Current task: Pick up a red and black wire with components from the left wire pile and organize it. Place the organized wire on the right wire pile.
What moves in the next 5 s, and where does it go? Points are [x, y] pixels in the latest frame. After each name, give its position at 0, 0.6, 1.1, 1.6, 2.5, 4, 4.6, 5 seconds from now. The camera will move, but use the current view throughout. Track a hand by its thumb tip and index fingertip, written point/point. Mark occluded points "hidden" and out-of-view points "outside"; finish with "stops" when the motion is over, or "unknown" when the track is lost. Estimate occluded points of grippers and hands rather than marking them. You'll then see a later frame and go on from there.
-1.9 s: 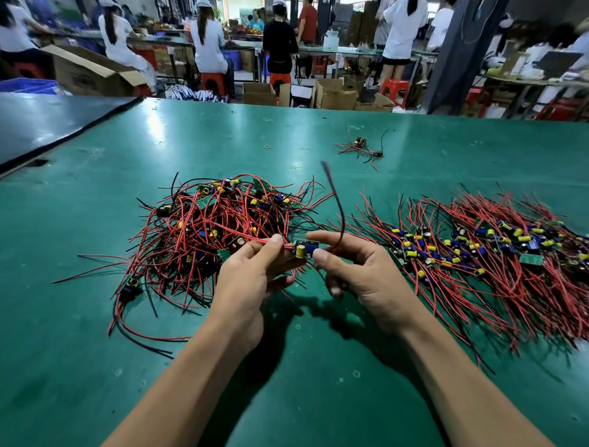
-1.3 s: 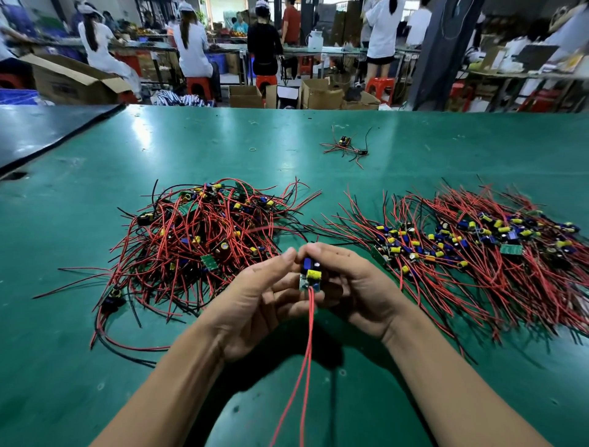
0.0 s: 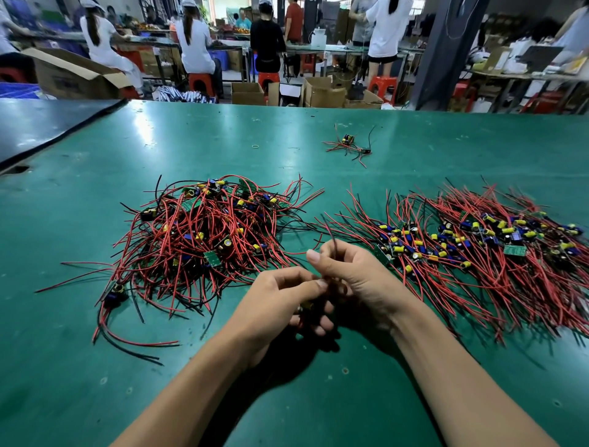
small circuit board with red and black wires: [307, 307] [306, 303] [306, 306] [295, 311] [298, 282] hidden hidden hidden
left hand: [328, 284]/[329, 290] [325, 284]/[321, 292] [323, 276]/[332, 292] [324, 285]/[329, 304] [272, 227]/[318, 254] [248, 262]/[239, 235] [238, 265]/[234, 237] [233, 259]/[229, 237]
right hand: [305, 259]/[318, 261] [314, 243]/[322, 250] [310, 247]/[313, 262] [305, 258]/[297, 275] [348, 213]/[322, 238] [347, 254]/[349, 254] [321, 261]/[323, 262] [344, 254]/[346, 251]

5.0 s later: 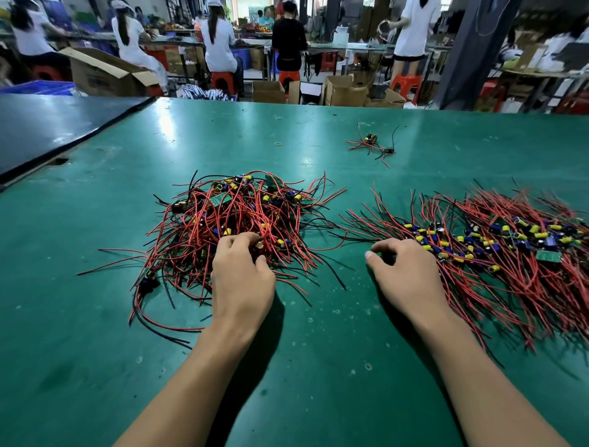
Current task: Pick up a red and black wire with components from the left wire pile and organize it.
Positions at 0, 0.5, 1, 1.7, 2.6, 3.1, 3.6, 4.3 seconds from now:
small circuit board with red and black wires: [257, 247] [308, 236] [355, 279] [357, 281] [348, 296] [347, 306] [334, 308] [331, 304]
left hand: [259, 252]/[255, 231] [311, 240]/[308, 223] [348, 274]/[348, 269] [353, 265]/[351, 274] [345, 276]/[353, 277] [348, 285]/[346, 290] [344, 282]/[338, 298] [345, 274]/[353, 285]
right hand: [368, 252]/[369, 250] [339, 248]/[342, 263] [334, 246]/[322, 249] [335, 256]/[327, 258] [325, 255]/[319, 274] [340, 250]/[325, 270] [323, 259]/[325, 283] [335, 243]/[321, 264]

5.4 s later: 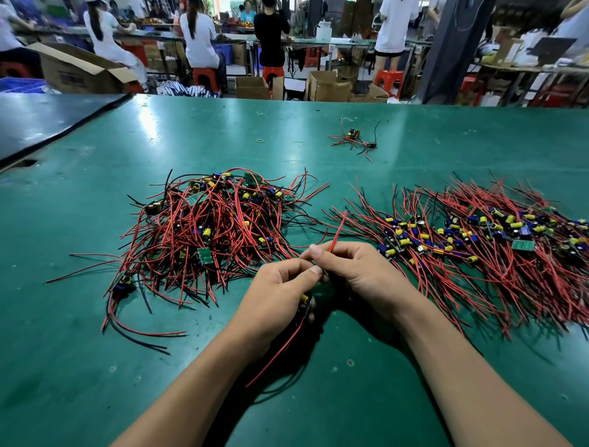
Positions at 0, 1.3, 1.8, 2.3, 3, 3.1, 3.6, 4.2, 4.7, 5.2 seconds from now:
small circuit board with red and black wires: [305, 302] [291, 242] [322, 234] [324, 267] [326, 297] [324, 296] [322, 305] [318, 307] [310, 302] [312, 307]
left hand: [320, 268]/[326, 285] [279, 230]/[278, 229] [303, 242]/[321, 252] [319, 260]/[313, 254] [327, 283]/[329, 284] [325, 282]/[327, 283] [328, 282]/[329, 287] [328, 281]/[330, 291] [318, 269]/[317, 282] [325, 275]/[326, 287]
right hand: [310, 249]/[302, 262] [295, 251]/[305, 258] [325, 229]/[322, 244] [311, 241]/[301, 242] [321, 255]/[314, 253] [324, 250]/[317, 248] [307, 260]/[309, 264] [328, 238]/[340, 243] [309, 251]/[311, 259] [337, 229]/[333, 245]

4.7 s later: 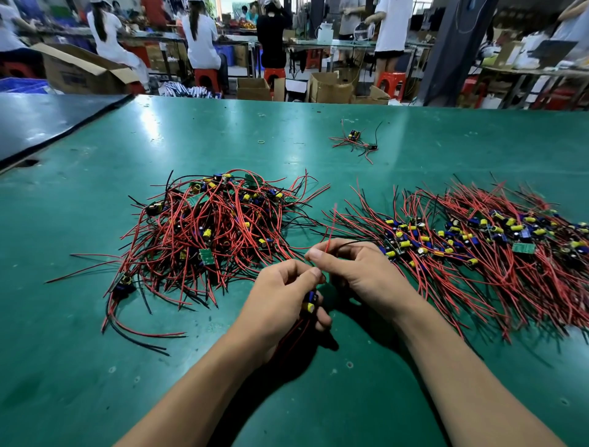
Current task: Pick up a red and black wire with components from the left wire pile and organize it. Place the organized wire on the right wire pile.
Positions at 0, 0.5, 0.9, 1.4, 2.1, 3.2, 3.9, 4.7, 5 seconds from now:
small circuit board with red and black wires: [310, 303] [312, 309] [324, 336] [308, 335] [314, 327] [307, 284] [392, 244] hidden hidden
left hand: [318, 270]/[318, 283] [325, 276]/[326, 288] [329, 272]/[335, 284] [324, 276]/[327, 287] [330, 280]/[335, 285] [255, 222]/[306, 240] [310, 265]/[322, 270] [284, 264]/[279, 243] [291, 272]/[286, 256]
right hand: [309, 252]/[312, 260] [337, 231]/[333, 247] [324, 236]/[323, 251] [309, 248]/[300, 270] [345, 221]/[331, 245] [341, 214]/[325, 250] [364, 236]/[369, 229] [319, 253]/[325, 238] [314, 245]/[308, 249]

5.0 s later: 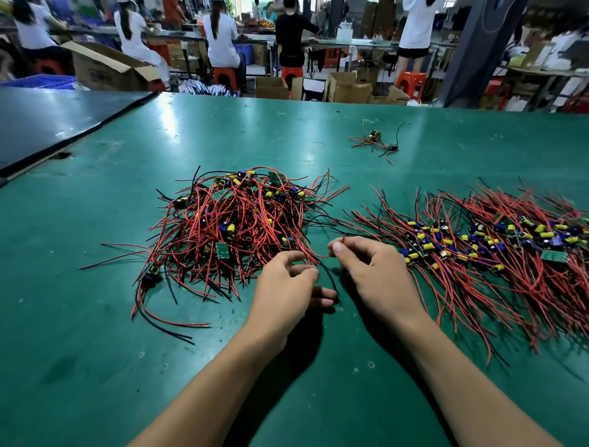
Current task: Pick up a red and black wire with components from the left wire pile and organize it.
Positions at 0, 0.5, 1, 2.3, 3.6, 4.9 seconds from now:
small circuit board with red and black wires: [287, 241] [313, 237] [343, 266] [341, 285] [347, 300] [335, 303]
left hand: [313, 269]/[308, 253] [308, 253]/[314, 249] [340, 261]/[344, 264] [341, 268]/[355, 274] [351, 276]/[359, 282] [346, 279]/[351, 284]
right hand: [336, 243]/[330, 248] [381, 209]/[370, 222] [391, 199]/[363, 237] [346, 243]/[341, 244] [342, 237]/[345, 247] [368, 216]/[357, 246]

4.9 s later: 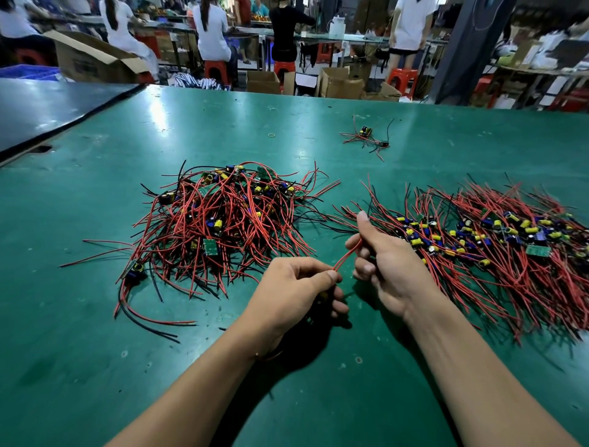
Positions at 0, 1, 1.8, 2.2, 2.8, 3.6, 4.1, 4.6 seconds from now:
small circuit board with red and black wires: [323, 299] [321, 308] [294, 241] [335, 218] [332, 281] [329, 289] [328, 297] [328, 305]
left hand: [334, 275]/[340, 280] [343, 282]/[346, 292] [279, 220]/[281, 219] [314, 248]/[319, 226] [337, 268]/[327, 268] [331, 267]/[338, 271] [336, 277]/[335, 283] [338, 283]/[340, 289]
right hand: [357, 211]/[346, 242] [369, 212]/[357, 242] [296, 256]/[308, 269] [350, 213]/[350, 234] [318, 247]/[328, 261] [320, 247]/[313, 254] [345, 220]/[331, 242] [355, 218]/[348, 248]

